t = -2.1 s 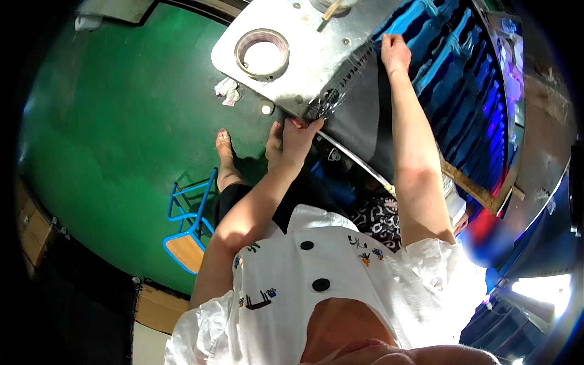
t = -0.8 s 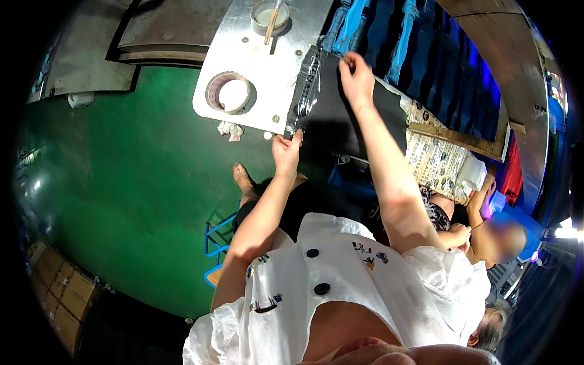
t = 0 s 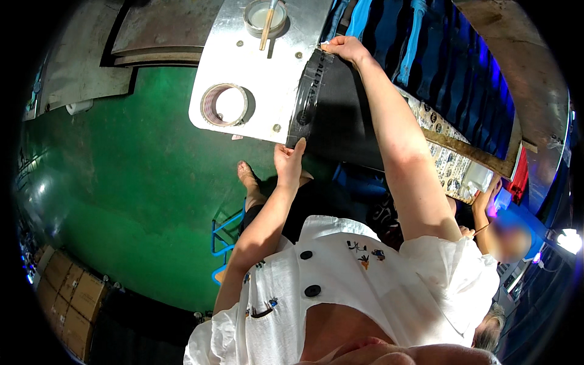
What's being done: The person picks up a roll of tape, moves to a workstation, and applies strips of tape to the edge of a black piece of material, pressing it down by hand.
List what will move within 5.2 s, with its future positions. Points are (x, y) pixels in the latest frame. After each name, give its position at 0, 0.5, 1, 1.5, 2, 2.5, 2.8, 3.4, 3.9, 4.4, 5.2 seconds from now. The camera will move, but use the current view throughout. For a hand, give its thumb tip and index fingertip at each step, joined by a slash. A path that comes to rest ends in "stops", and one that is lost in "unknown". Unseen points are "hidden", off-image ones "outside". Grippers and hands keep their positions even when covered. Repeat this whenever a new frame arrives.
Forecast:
left hand: (303, 140)/(294, 144) (303, 140)/(294, 145) (304, 140)/(296, 138) (304, 141)/(296, 141) (304, 140)/(295, 138) (301, 141)/(297, 134) (295, 140)/(296, 135) (284, 136)/(295, 138) (266, 130)/(283, 130) (352, 151)/(364, 142) (359, 147)/(370, 123)
right hand: (319, 46)/(325, 49) (322, 42)/(328, 42) (319, 49)/(322, 45) (321, 43)/(322, 51) (335, 31)/(334, 37) (305, 60)/(323, 42) (304, 60)/(322, 43) (299, 76)/(315, 54) (310, 163)/(303, 153) (354, 140)/(368, 124) (377, 120)/(388, 108)

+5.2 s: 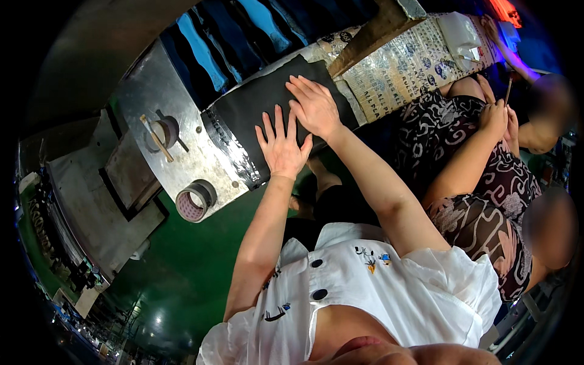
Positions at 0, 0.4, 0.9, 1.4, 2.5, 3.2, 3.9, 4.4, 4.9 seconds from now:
left hand: (308, 135)/(293, 110) (309, 135)/(295, 110) (300, 149)/(294, 127) (300, 147)/(293, 126) (309, 142)/(293, 123) unknown
right hand: (295, 103)/(293, 83) (315, 112)/(309, 94) (315, 110)/(309, 91) (320, 107)/(312, 93) (292, 74)/(287, 71) (285, 69)/(281, 64) (276, 60)/(276, 55) (317, 119)/(309, 111) (343, 109)/(349, 96)

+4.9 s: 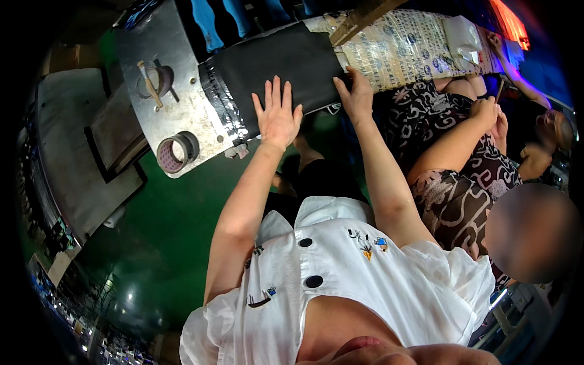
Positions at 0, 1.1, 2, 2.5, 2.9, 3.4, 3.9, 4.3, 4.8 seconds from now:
thin black offcut strip: hidden (287, 47) (273, 64) (276, 64) hidden hidden hidden hidden hidden
left hand: (300, 107)/(288, 83) (265, 59)/(266, 53) (294, 94)/(277, 72) (298, 100)/(279, 76) (298, 100)/(280, 76) (296, 98)/(279, 75) (270, 155)/(275, 142) (208, 193)/(204, 186) (185, 166)/(179, 161)
right hand: (338, 80)/(346, 69) (328, 64)/(323, 60) (263, 46)/(265, 36) (262, 41)/(266, 32) (274, 33)/(272, 25) (319, 75)/(313, 62) (337, 86)/(329, 81) (333, 87)/(327, 80) (203, 163)/(188, 143)

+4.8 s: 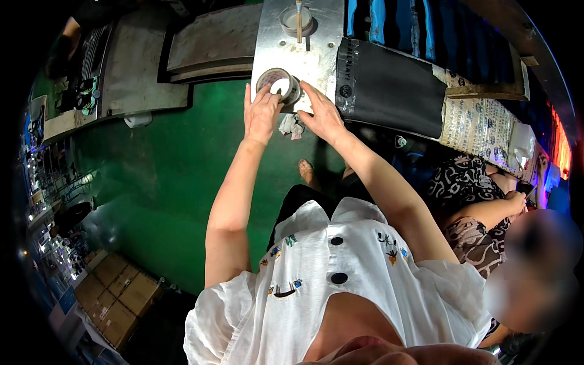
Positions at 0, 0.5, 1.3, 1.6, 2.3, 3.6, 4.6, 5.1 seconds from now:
roll of clear printed tape: (276, 87) (279, 144) (296, 212) (285, 222) (279, 243) (299, 238) (272, 319) (278, 235)
long strip of printed clear tape: hidden hidden hidden hidden (376, 221) (456, 218) outside outside
left hand: (279, 104)/(278, 96) (284, 159)/(275, 145) (294, 213)/(291, 178) (293, 228)/(286, 182) (287, 258)/(288, 202) (306, 236)/(310, 212) (277, 322)/(288, 317) (267, 233)/(266, 231)
right hand: (302, 112)/(302, 87) (293, 131)/(293, 124) (313, 183)/(318, 182) (299, 189)/(315, 183) (513, 171)/(524, 182) unknown

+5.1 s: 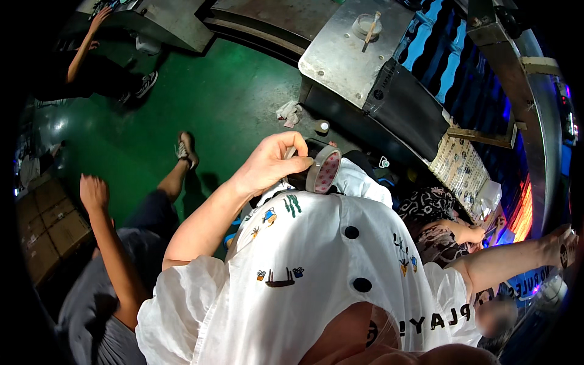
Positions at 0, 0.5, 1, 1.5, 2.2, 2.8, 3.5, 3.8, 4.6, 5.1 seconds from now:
roll of clear printed tape: (321, 168) (320, 81) (334, 67) (332, 73) stops
long strip of printed clear tape: (459, 309) (460, 302) (461, 298) (477, 273) (389, 109) (386, 107) (384, 108) (384, 107) (391, 107) (392, 110)
left hand: (308, 163)/(306, 162) (331, 98)/(334, 61) (351, 95)/(359, 66) (457, 281)/(482, 244) (348, 153)/(345, 146) (360, 160)/(353, 152) (359, 160)/(354, 154) (356, 158)/(353, 152) (359, 142)/(355, 140) (359, 144)/(355, 141)

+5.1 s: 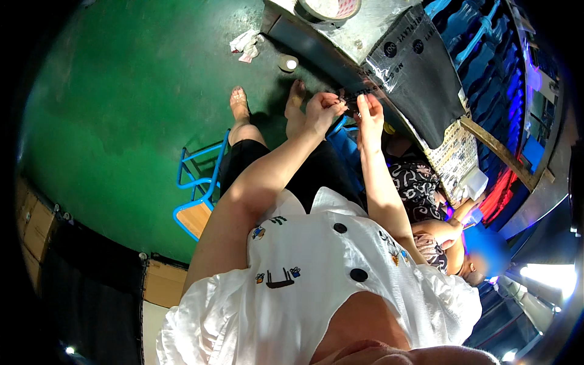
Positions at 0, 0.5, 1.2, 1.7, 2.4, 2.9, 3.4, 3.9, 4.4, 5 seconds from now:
long strip of printed clear tape: (399, 69) (398, 68) (394, 65) (392, 65) (382, 60) (362, 44) (368, 44) (369, 45) (376, 58) (378, 70)
left hand: (342, 103)/(336, 97) (323, 94)/(320, 87) (355, 82)/(359, 79) (354, 80)/(355, 77) (346, 75)/(355, 76) (343, 64)/(350, 66) (341, 60)/(349, 63) (340, 60)/(347, 63) (349, 86)/(351, 78) (361, 84)/(354, 80)
right hand: (362, 97)/(367, 95) (360, 88)/(360, 88) (359, 86)/(360, 80) (359, 87)/(357, 84) (355, 88)/(356, 82) (349, 80)/(346, 77) (378, 171)/(380, 173) (355, 100)/(353, 93) (406, 56)/(422, 47) (412, 27)/(428, 22)

